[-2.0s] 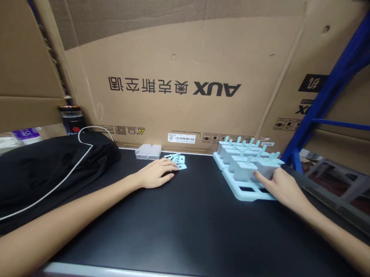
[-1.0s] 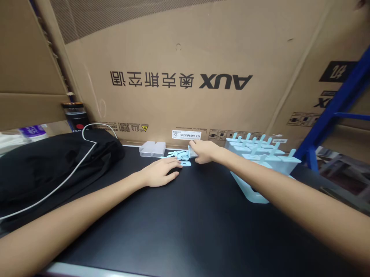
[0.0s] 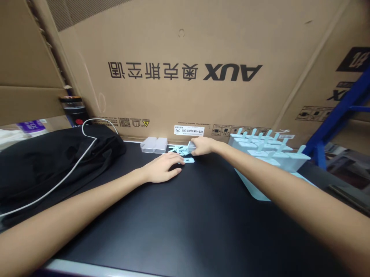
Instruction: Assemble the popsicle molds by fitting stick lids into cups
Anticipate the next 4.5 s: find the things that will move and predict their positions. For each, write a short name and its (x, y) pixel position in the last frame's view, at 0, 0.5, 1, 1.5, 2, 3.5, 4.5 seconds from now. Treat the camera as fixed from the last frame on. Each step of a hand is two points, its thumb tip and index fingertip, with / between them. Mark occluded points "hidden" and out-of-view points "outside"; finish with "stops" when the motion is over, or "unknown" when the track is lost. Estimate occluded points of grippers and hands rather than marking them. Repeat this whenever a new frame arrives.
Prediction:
translucent popsicle cup: (194, 147) (191, 143) (195, 139) (193, 135) (193, 145) (191, 143) (168, 131)
light blue stick lid: (188, 148) (187, 145) (189, 141) (189, 136) (188, 147) (185, 146) (184, 150)
left hand: (180, 170)/(185, 165) (179, 168)/(185, 164) (179, 168)/(183, 163) (177, 164)/(182, 162) (177, 162)/(180, 161) (180, 167)/(184, 163) (150, 146)/(149, 135)
right hand: (193, 153)/(193, 147) (195, 144)/(190, 138) (195, 146)/(196, 141) (195, 143)/(194, 139) (194, 152)/(197, 151) (184, 152)/(189, 143) (174, 132)/(172, 129)

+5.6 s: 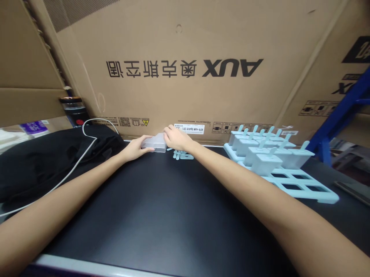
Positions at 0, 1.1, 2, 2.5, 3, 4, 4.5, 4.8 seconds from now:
translucent popsicle cup: (264, 165) (264, 165) (264, 166) (264, 165) (265, 165) (193, 142) (193, 141) (191, 137)
light blue stick lid: (269, 157) (269, 157) (269, 157) (269, 157) (268, 156) (186, 146) (184, 149) (184, 149)
right hand: (165, 134)/(165, 134) (275, 158)/(276, 156) (250, 169)/(278, 181) (250, 168)/(276, 181) (251, 168)/(273, 179) (192, 151)/(191, 138) (188, 148)/(194, 140) (187, 145)/(191, 135)

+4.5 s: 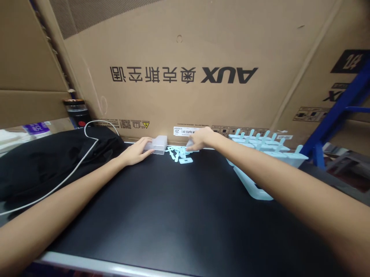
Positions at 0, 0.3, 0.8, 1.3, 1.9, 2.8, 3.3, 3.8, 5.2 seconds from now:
translucent popsicle cup: (191, 144) (189, 140) (154, 132) (147, 141) (146, 142) (145, 142) (145, 142) (146, 142) hidden
left hand: (154, 150)/(154, 142) (154, 151)/(154, 140) (155, 136)/(156, 122) (146, 140)/(150, 134) (150, 148)/(151, 139) (151, 148)/(149, 135) (150, 148)/(148, 136) (150, 148)/(148, 134) (154, 145)/(155, 137)
right hand: (186, 150)/(193, 143) (186, 148)/(190, 138) (158, 134)/(158, 125) (237, 147)/(238, 144) (273, 154)/(277, 155) (295, 158)/(296, 157) (281, 160)/(295, 171) unknown

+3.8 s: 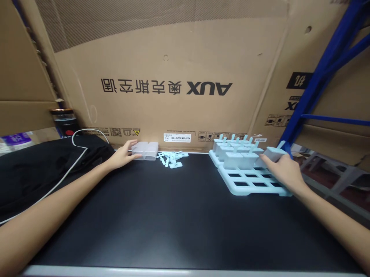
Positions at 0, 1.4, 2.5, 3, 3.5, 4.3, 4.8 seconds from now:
translucent popsicle cup: hidden hidden (154, 135) (149, 144) (148, 145) (146, 144) (150, 143)
left hand: (140, 154)/(138, 141) (144, 151)/(145, 143) (144, 151)/(142, 142) (144, 150)/(142, 142) (144, 150)/(143, 142) (144, 151)/(144, 144) (142, 148)/(140, 139)

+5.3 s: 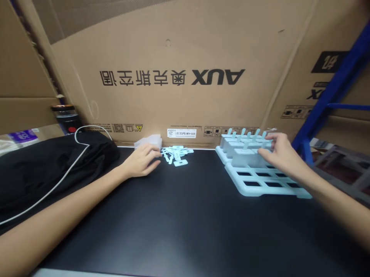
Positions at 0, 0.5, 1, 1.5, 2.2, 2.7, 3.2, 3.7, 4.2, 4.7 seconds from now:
translucent popsicle cup: (257, 159) (260, 160) (259, 159) (260, 159) (260, 160) (259, 159) (260, 159) (263, 156) (270, 151) (256, 160)
light blue stick lid: (259, 151) (262, 151) (261, 150) (262, 151) (262, 151) (262, 150) (263, 150) (269, 145) (277, 141) (264, 150)
left hand: (158, 161)/(161, 157) (174, 175)/(180, 170) (173, 172)/(176, 169) (173, 173)/(181, 165) (173, 174)/(180, 166) (173, 174)/(180, 165) (174, 173)/(181, 166) (174, 173)/(179, 166) (174, 173)/(179, 164) (175, 173)/(178, 163)
right hand: (258, 151)/(267, 141) (249, 160)/(261, 165) (248, 161)/(270, 171) (247, 161)/(268, 169) (249, 160)/(270, 171) (248, 161)/(265, 167) (249, 159)/(266, 163) (252, 154)/(265, 157) (257, 151)/(272, 148) (247, 158)/(261, 155)

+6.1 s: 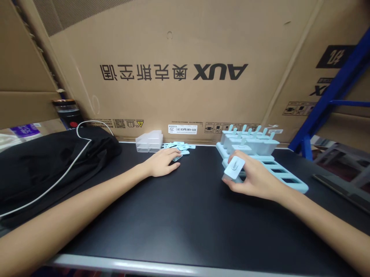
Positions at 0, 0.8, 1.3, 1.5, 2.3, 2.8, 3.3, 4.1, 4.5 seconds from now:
translucent popsicle cup: (237, 174) (238, 176) (235, 177) (235, 177) (236, 178) (201, 149) (185, 142) (179, 140) (184, 135)
light blue stick lid: (234, 167) (234, 169) (230, 172) (230, 172) (231, 173) (196, 147) (180, 142) (171, 146) (171, 146)
light blue stick lid: (177, 158) (177, 161) (183, 164) (179, 166) hidden hidden hidden hidden hidden
light blue stick lid: (184, 152) (185, 156) (190, 158) (190, 158) (192, 155) (181, 167) stops
left hand: (180, 164)/(183, 157) (178, 161)/(178, 163) (181, 165)/(183, 164) (181, 164)/(180, 165) (195, 157)/(189, 155) (173, 146)/(173, 146) (176, 162)/(172, 159) (175, 160)/(175, 154) (175, 161)/(175, 154)
right hand: (227, 177)/(233, 171) (228, 177)/(234, 171) (226, 181)/(231, 175) (226, 181)/(230, 174) (226, 182)/(230, 174) (201, 158)/(201, 147) (180, 148)/(185, 140) (180, 147)/(177, 139) (186, 141)/(183, 133)

